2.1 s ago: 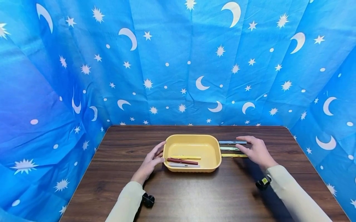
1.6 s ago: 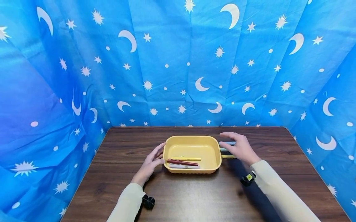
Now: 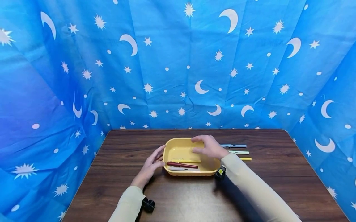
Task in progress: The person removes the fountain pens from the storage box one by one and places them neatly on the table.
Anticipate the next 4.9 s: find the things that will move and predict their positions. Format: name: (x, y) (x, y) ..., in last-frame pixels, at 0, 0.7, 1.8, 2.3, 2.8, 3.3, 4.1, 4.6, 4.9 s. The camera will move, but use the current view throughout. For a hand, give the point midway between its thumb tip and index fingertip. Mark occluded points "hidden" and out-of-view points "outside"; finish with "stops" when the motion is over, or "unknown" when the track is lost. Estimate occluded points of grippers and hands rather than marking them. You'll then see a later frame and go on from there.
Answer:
yellow fountain pen: (186, 161) (186, 161) (185, 160) (185, 157) (187, 152) (190, 152) (195, 154) (204, 150) (210, 149)
right hand: (184, 144) (180, 156) (182, 161) (182, 155) (184, 150) (186, 150) (190, 151) (200, 148) (206, 147)

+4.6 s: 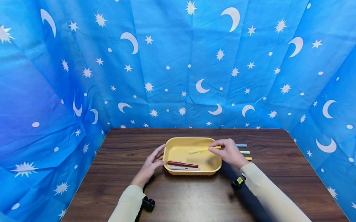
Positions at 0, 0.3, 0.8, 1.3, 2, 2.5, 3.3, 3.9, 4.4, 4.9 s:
yellow fountain pen: (205, 149) (211, 148) (219, 149) (231, 148) (242, 156) (241, 163) stops
right hand: (201, 148) (206, 147) (215, 148) (228, 148) (238, 156) (236, 162) (234, 165) stops

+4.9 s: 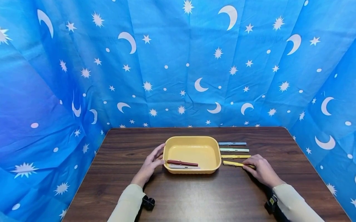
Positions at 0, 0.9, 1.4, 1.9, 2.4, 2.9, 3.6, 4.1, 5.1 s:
right hand: (233, 164) (232, 162) (232, 162) (236, 157) (235, 148) (221, 143) (194, 145) (182, 148) (180, 162)

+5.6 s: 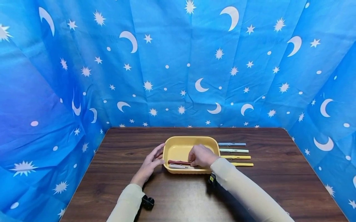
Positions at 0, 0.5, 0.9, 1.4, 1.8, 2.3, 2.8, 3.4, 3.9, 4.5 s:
dark red fountain pen: (183, 163) (184, 162) (186, 162) (186, 155) (191, 151) (200, 148) (213, 147) (225, 150) (231, 153) (242, 158)
right hand: (182, 163) (183, 163) (185, 162) (185, 156) (189, 151) (198, 149) (210, 147) (222, 150) (228, 154) (240, 158)

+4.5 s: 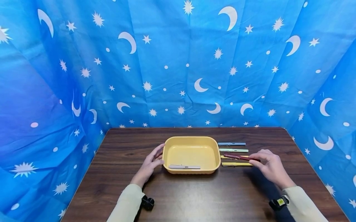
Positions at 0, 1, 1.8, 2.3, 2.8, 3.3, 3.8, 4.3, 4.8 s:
dark red fountain pen: (241, 158) (240, 170) stops
right hand: (239, 158) (237, 168) (237, 171) (237, 171) (237, 170) (237, 170) (237, 170) (236, 169) (239, 165)

